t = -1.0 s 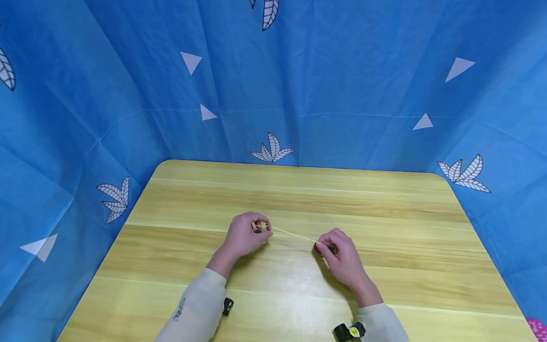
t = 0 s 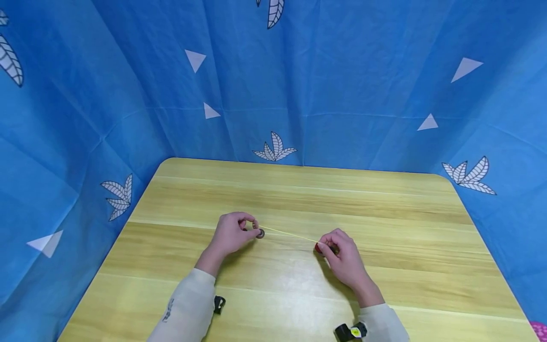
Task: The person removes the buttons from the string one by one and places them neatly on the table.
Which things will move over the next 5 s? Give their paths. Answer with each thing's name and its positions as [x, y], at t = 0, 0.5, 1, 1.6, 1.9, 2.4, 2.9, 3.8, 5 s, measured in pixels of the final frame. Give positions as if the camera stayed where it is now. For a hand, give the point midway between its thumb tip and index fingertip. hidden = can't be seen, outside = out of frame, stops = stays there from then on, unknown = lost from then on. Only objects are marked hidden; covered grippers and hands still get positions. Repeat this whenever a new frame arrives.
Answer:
yellow string with buttons: [290, 234] [314, 242] [314, 242] [314, 243] [314, 243] [315, 243] [316, 243] [318, 243] [319, 245]
pale pink button: [255, 225] [241, 224] [226, 231] stops
left hand: [261, 227] [247, 227] [233, 232] [232, 232] [233, 231] [241, 223] [286, 225] [318, 241] [320, 239]

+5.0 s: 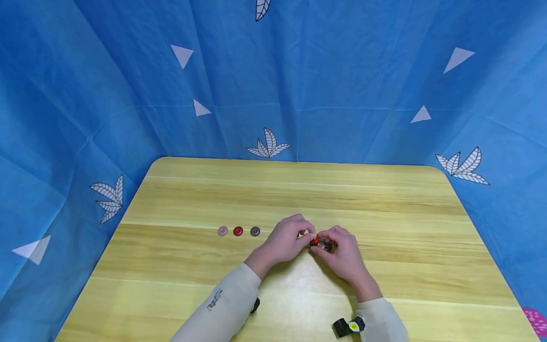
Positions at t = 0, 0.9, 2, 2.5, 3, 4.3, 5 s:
left hand: [315, 236] [315, 235] [302, 230] [299, 228] [306, 231] [311, 236] [310, 237]

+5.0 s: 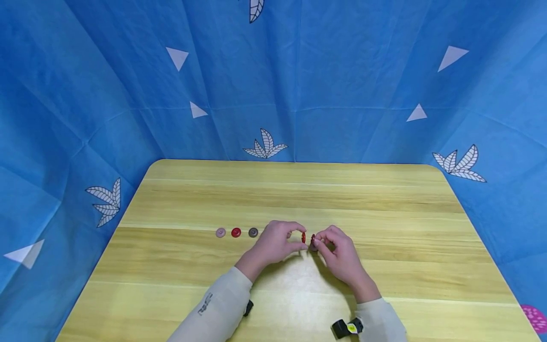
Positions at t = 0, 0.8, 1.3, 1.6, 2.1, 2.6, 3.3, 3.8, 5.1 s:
yellow string with buttons: [309, 239] [305, 237] [303, 235] [301, 234] [297, 233] [293, 232] [288, 231] [285, 230] [289, 237]
bright red button: [303, 237] [296, 232] [291, 230] [287, 229] [281, 227] [272, 225] [261, 223] [251, 221] [231, 219]
left hand: [308, 238] [301, 233] [296, 231] [292, 230] [286, 228] [278, 226] [266, 222] [257, 221] [237, 219]

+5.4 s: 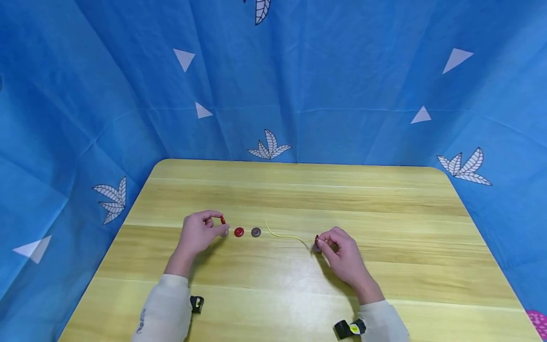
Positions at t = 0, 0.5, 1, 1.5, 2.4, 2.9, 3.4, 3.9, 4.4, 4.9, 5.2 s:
yellow string with buttons: [291, 237] [291, 237] [291, 237] [291, 237] [291, 237] [291, 237] [301, 241] [309, 243] stops
bright red button: [223, 220] [211, 225] [208, 228] stops
left hand: [230, 221] [217, 225] [213, 229] [213, 229] [222, 220] [265, 218] [298, 228] [312, 236] [313, 237] [317, 240] [320, 242]

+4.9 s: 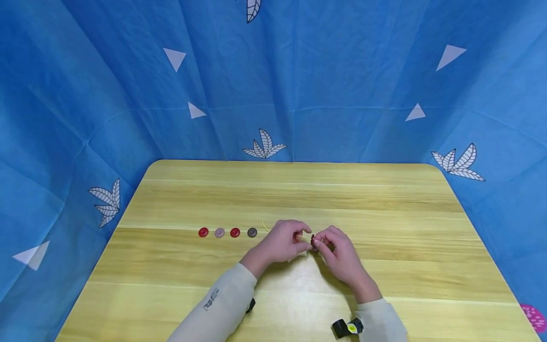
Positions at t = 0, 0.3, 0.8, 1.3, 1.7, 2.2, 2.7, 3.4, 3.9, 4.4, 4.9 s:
yellow string with buttons: [307, 239] [306, 240] [305, 240] [312, 241] [309, 240] [303, 237] [298, 234] [293, 232] [288, 231] stops
dark maroon button: [313, 240] [312, 240] [311, 241] [307, 241] [301, 237] [290, 232] [279, 228] [267, 224] [255, 222] [248, 222] [246, 225]
left hand: [313, 239] [316, 241] [314, 241] [312, 242] [306, 238] [295, 233] [284, 228] [272, 224] [261, 222] [253, 222] [252, 226]

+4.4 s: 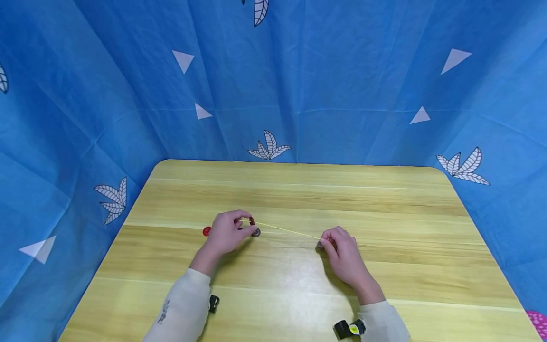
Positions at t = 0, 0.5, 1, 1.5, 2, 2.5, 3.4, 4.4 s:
yellow string with buttons: [288, 231] [289, 232] [288, 231] [288, 231] [296, 238] [296, 237] [296, 238] [307, 241]
dark maroon button: [252, 221] [250, 225] [245, 224] [243, 225] [244, 231] [249, 241] [254, 247] hidden
left hand: [257, 222] [256, 226] [251, 226] [248, 227] [250, 233] [254, 245] [259, 249] [302, 236]

